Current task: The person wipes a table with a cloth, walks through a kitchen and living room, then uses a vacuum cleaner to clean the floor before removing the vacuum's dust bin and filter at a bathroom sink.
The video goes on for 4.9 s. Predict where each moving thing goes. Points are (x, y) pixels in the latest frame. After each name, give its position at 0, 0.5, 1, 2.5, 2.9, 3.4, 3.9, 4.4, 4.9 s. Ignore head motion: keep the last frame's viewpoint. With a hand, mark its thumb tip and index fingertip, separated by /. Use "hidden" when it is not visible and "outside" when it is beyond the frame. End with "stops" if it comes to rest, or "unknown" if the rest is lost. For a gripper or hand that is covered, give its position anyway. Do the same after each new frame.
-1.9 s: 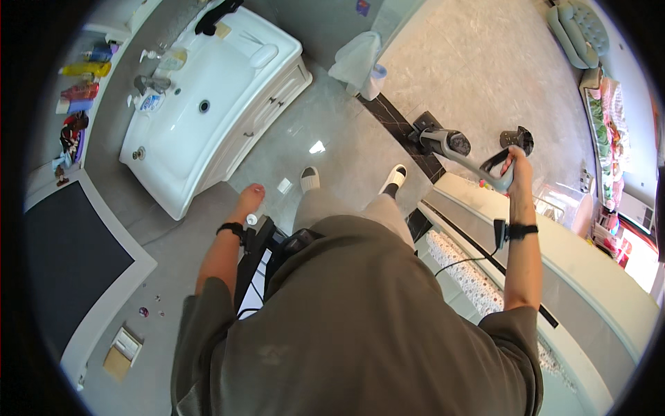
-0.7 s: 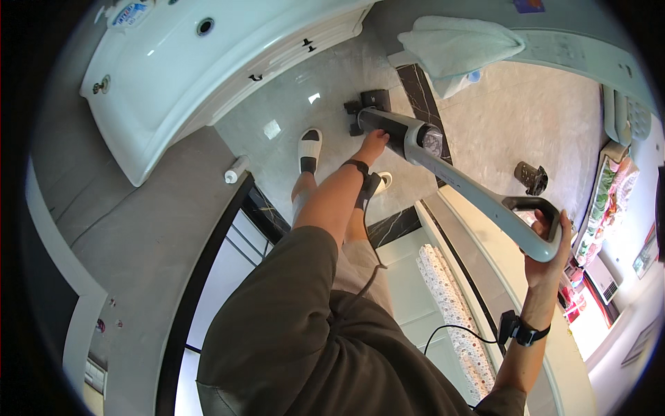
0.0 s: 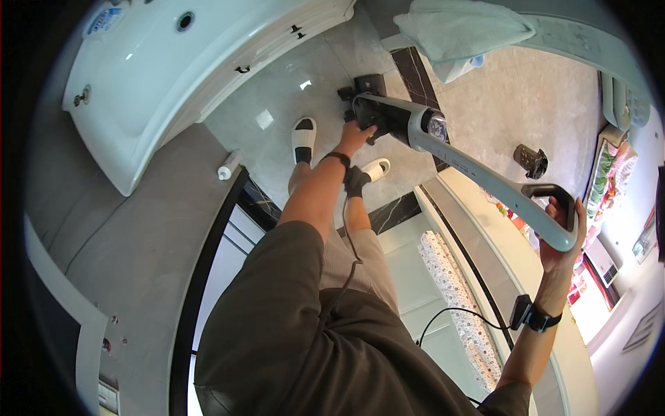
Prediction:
gray upright vacuum cleaner: (426, 129) (446, 167) (428, 212) hidden hidden hidden hidden hidden hidden
translucent gray dust bin: (366, 118) (290, 160) (197, 370) hidden hidden hidden outside outside outside
black vacuum filter assembly: (378, 125) (316, 158) (144, 359) hidden hidden hidden (71, 153) (86, 157) (97, 180)
left hand: (368, 129)/(358, 128) (301, 179)/(300, 168) (205, 387)/(193, 352) unknown
right hand: (578, 196)/(551, 196) (569, 175)/(541, 179) (474, 235)/(467, 232) unknown

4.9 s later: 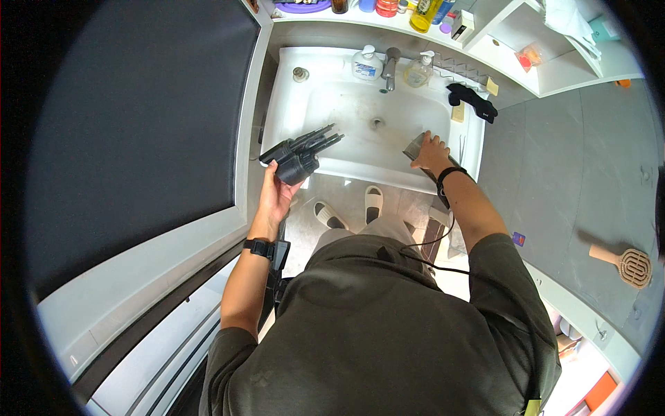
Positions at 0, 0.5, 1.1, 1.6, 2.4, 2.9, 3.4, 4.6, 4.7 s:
translucent gray dust bin: (428, 156) (456, 151) (455, 148) (401, 106) (391, 113) (389, 121) (394, 122) (392, 104) (391, 106)
black vacuum filter assembly: (297, 157) (292, 162) (294, 164) (296, 165) (288, 169) stops
left hand: (274, 161)/(291, 159) (270, 167)/(286, 165) (272, 168)/(288, 168) (275, 169)/(288, 168) (268, 175)/(283, 174) (263, 178)/(279, 177) (265, 175)/(278, 176) stops
right hand: (414, 168)/(430, 133) (425, 153)/(426, 125) (425, 159)/(427, 117) (381, 124)/(384, 79) (374, 114)/(403, 88) (373, 119)/(402, 93) (380, 120)/(403, 92) (374, 106)/(408, 84) (375, 107)/(408, 82)

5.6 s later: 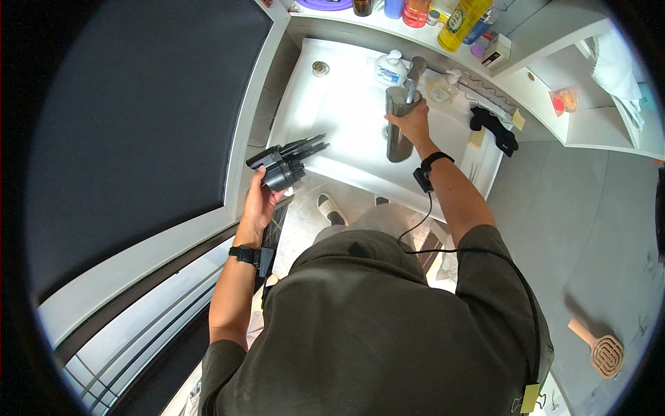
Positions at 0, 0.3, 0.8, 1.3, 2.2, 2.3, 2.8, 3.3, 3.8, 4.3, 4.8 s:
translucent gray dust bin: (401, 123) (401, 130) (401, 131) (424, 133) (461, 141) (465, 143) (443, 140) (401, 130) (407, 122) (399, 124) (402, 130)
right hand: (387, 117)/(423, 100) (388, 124)/(415, 101) (391, 128)/(404, 100) (409, 141)/(423, 101) (433, 150)/(430, 118) (434, 149)/(432, 116) (424, 151)/(430, 108) (386, 120)/(421, 99) (393, 113)/(428, 97) (383, 118)/(427, 106) (384, 124)/(430, 112)

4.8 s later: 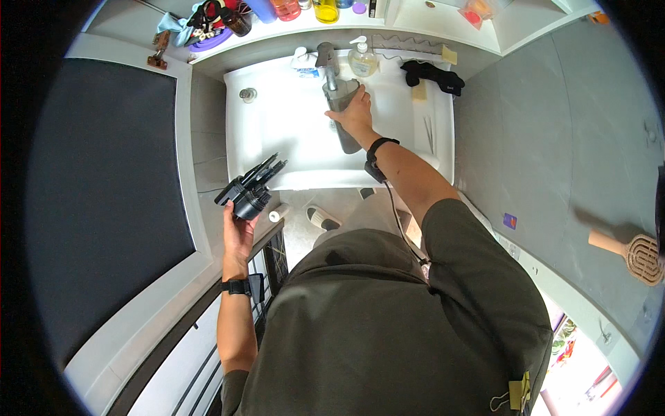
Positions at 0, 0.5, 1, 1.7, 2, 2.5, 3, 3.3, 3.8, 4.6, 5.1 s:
translucent gray dust bin: (345, 114) (345, 118) (365, 114) (427, 108) (433, 105) (418, 107) (357, 117) (348, 114) (341, 105) (330, 109) (332, 107)
right hand: (326, 116)/(365, 87) (329, 117)/(363, 87) (348, 117)/(359, 76) (408, 129)/(399, 91) (419, 131)/(398, 99) (400, 130)/(388, 95) (333, 112)/(361, 81) (329, 109)/(360, 80) (324, 105)/(354, 81) (318, 114)/(343, 81) (320, 109)/(346, 84)

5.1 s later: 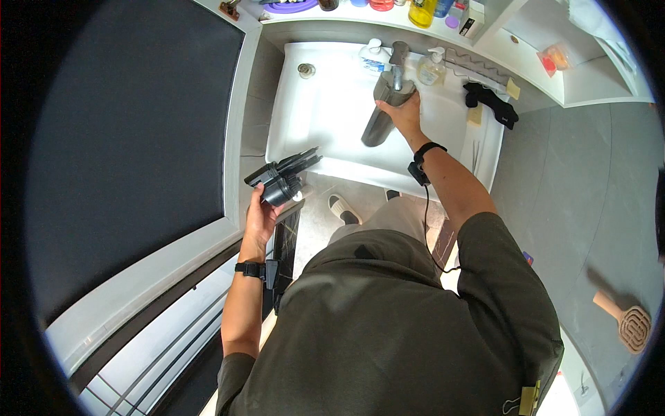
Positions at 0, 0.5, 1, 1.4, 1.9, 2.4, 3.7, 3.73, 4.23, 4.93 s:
translucent gray dust bin: (387, 108) (398, 106) (403, 110) (423, 121) (470, 135) (487, 137) (428, 133) (426, 133) (412, 122) (390, 107)
right hand: (374, 108)/(405, 88) (384, 101)/(423, 87) (389, 104)/(425, 87) (403, 120)/(432, 79) (451, 136)/(467, 96) (467, 151)/(468, 110) (427, 162)/(455, 100) (425, 162)/(455, 102) (405, 155)/(438, 98) (379, 104)/(402, 81)

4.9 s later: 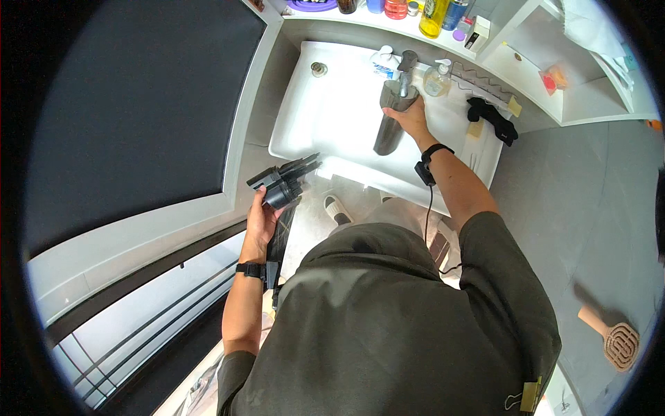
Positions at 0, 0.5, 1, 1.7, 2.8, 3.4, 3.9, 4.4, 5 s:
translucent gray dust bin: (394, 115) (394, 113) (397, 116) (394, 120) (426, 128) (468, 143) (483, 138) (443, 133) (432, 149)
black vacuum filter assembly: (282, 182) (284, 183) (283, 182) (286, 179) (288, 178) (287, 181) (288, 179) (290, 178) (301, 168)
left hand: (263, 187)/(276, 187) (264, 186)/(277, 187) (264, 186)/(275, 188) (268, 182)/(280, 183) (268, 180)/(280, 182) (266, 185)/(277, 185) (269, 184)/(279, 184) (272, 181)/(283, 182) (281, 170)/(293, 174)
right hand: (383, 112)/(408, 91) (384, 111)/(410, 92) (386, 114)/(412, 95) (387, 115)/(408, 94) (417, 137)/(435, 99) (447, 157)/(447, 117) (450, 137)/(449, 117) (441, 156)/(451, 111) (418, 175)/(458, 128)

